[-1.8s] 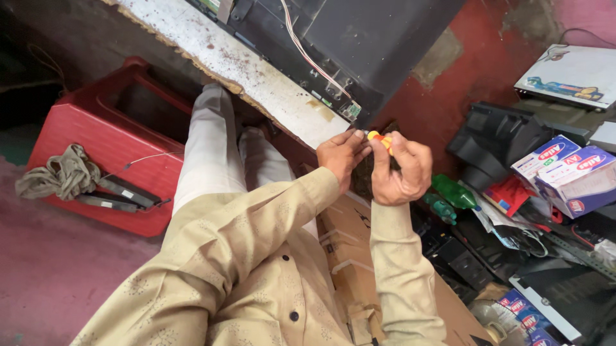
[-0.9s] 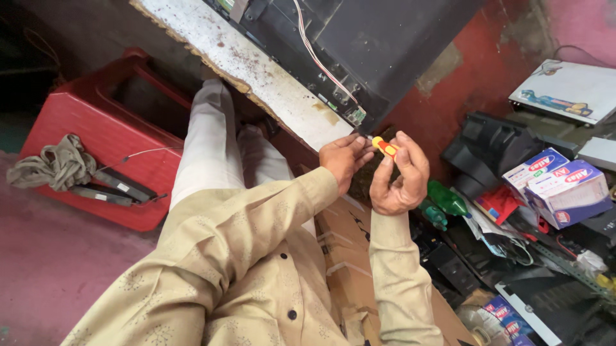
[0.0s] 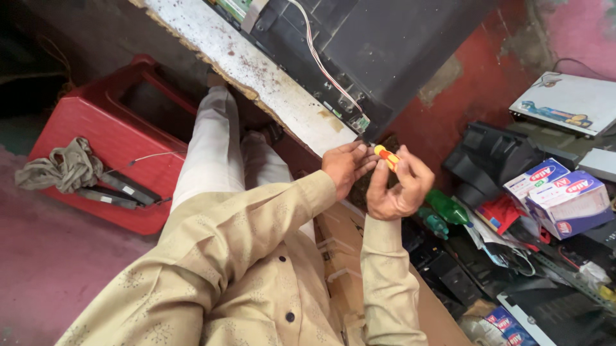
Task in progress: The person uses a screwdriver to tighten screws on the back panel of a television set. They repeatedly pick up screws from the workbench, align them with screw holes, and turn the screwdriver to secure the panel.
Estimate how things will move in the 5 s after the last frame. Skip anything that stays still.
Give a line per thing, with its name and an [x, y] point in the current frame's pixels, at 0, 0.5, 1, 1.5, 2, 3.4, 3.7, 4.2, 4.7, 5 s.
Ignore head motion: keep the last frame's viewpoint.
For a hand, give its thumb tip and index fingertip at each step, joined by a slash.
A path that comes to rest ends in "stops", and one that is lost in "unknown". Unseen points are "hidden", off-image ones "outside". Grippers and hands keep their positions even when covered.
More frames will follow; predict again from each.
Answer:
yellow and red screwdriver: [387, 156] [387, 154] [392, 151] [396, 156] [391, 154] [388, 159] [387, 157] [392, 158] [392, 159] [415, 163]
left hand: [362, 146]/[369, 144] [360, 145]/[367, 150] [339, 122]/[319, 109] [285, 140]/[283, 135] [225, 126]/[215, 125] [228, 126]/[223, 119] [232, 127]/[227, 120] [222, 127]/[218, 120] [196, 115]/[192, 109] outside
right hand: [386, 159]/[398, 162] [391, 155]/[406, 159] [395, 155]/[407, 155] [396, 156]/[408, 162] [392, 159]/[403, 163] [394, 158]/[402, 171] [388, 158]/[398, 169] [395, 161]/[406, 167] [398, 163]/[412, 163] [435, 145]/[442, 130]

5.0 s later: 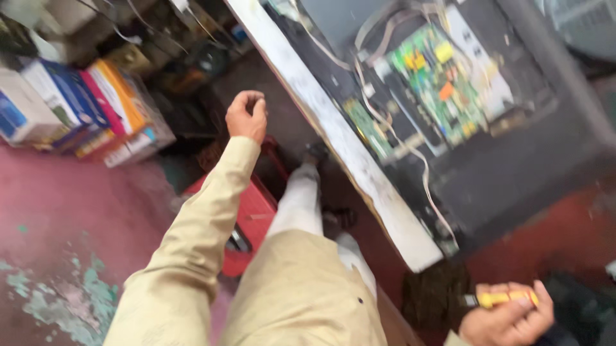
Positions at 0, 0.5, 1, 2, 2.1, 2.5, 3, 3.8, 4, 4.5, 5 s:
yellow and red screwdriver: [502, 298] [456, 232] [418, 178] outside outside outside outside outside outside outside outside
left hand: [262, 101]/[263, 97] outside outside outside outside outside outside outside outside outside outside
right hand: [523, 289]/[530, 279] [436, 182]/[438, 186] [399, 165]/[410, 161] outside outside outside outside outside outside outside outside

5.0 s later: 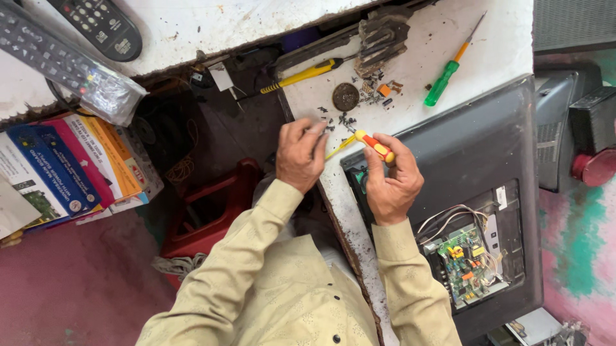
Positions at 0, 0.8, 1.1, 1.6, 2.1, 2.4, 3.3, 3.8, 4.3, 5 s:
yellow and red screwdriver: [374, 146] [357, 139] [363, 139] [352, 135] [359, 145] [350, 132] [357, 139] [358, 138] [373, 140] [373, 147]
left hand: [325, 138]/[324, 124] [324, 129]/[323, 109] [314, 122]/[315, 113] [303, 118]/[312, 115] [308, 119]/[314, 113] [302, 124]/[309, 117] [295, 134]/[303, 128] [320, 127]/[321, 113] [328, 120]/[329, 114] [339, 125]/[343, 124]
right hand: [367, 149]/[380, 135] [349, 143]/[362, 128] [353, 141]/[365, 127] [343, 138]/[356, 123] [350, 148]/[360, 133] [342, 137]/[355, 122] [350, 141]/[360, 129] [351, 141]/[362, 127] [367, 143]/[377, 130] [367, 149]/[379, 137]

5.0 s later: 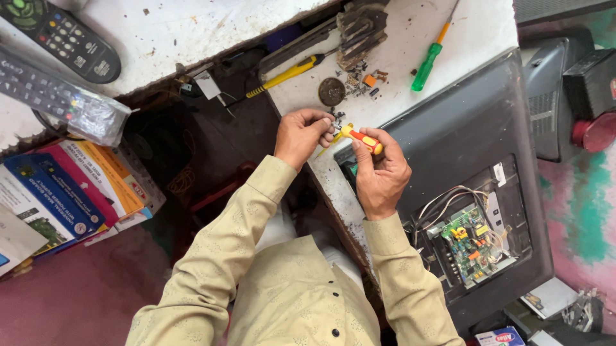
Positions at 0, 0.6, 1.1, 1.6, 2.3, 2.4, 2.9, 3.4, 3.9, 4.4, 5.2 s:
yellow and red screwdriver: [362, 139] [408, 189] [456, 295] outside outside outside outside outside outside outside outside
small black screw: [332, 126] [366, 195] [394, 255] [443, 344] outside outside outside outside outside outside hidden
left hand: [328, 120]/[332, 119] [314, 149]/[316, 145] [388, 249]/[392, 246] [439, 343]/[442, 341] outside outside outside outside outside outside outside
right hand: [356, 142]/[367, 129] [436, 185]/[431, 173] [464, 302]/[467, 287] outside outside outside outside outside outside outside outside

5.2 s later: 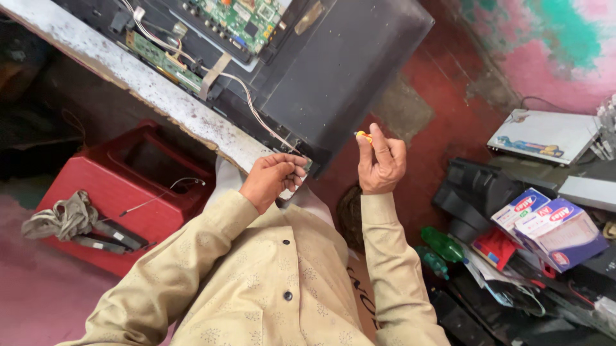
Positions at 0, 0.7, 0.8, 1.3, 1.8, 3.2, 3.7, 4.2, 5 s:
left hand: [291, 166]/[303, 163] [293, 156]/[302, 151] [296, 158]/[304, 149] [303, 156]/[310, 151] [301, 144]/[304, 153] [298, 148]/[303, 146] [297, 147]/[302, 143] [300, 164]/[305, 161] [280, 175]/[285, 172]
right hand: [362, 137]/[375, 123] [365, 132]/[375, 138] [365, 134]/[374, 136] [364, 133]/[377, 137] [366, 136]/[377, 138] [367, 130]/[379, 131] [367, 129]/[377, 134] stops

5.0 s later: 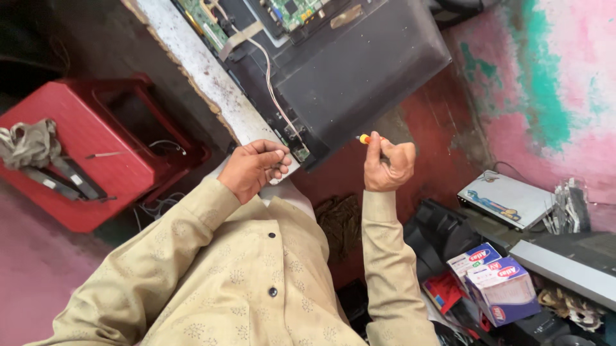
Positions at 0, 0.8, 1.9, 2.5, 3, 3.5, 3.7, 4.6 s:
yellow and red screwdriver: [366, 139] [369, 136] [414, 159] [430, 160] [453, 98] [444, 95] stops
left hand: [279, 153]/[284, 151] [269, 140]/[272, 139] [354, 138]/[361, 136] [372, 141]/[378, 134] [345, 138]/[353, 129] [335, 138]/[342, 131] [333, 135]/[341, 131] [335, 140]/[340, 145]
right hand: [372, 133]/[380, 140] [368, 138]/[377, 141] [413, 161]/[441, 151] [427, 164]/[453, 158] [449, 99]/[465, 91] [441, 95]/[456, 86] stops

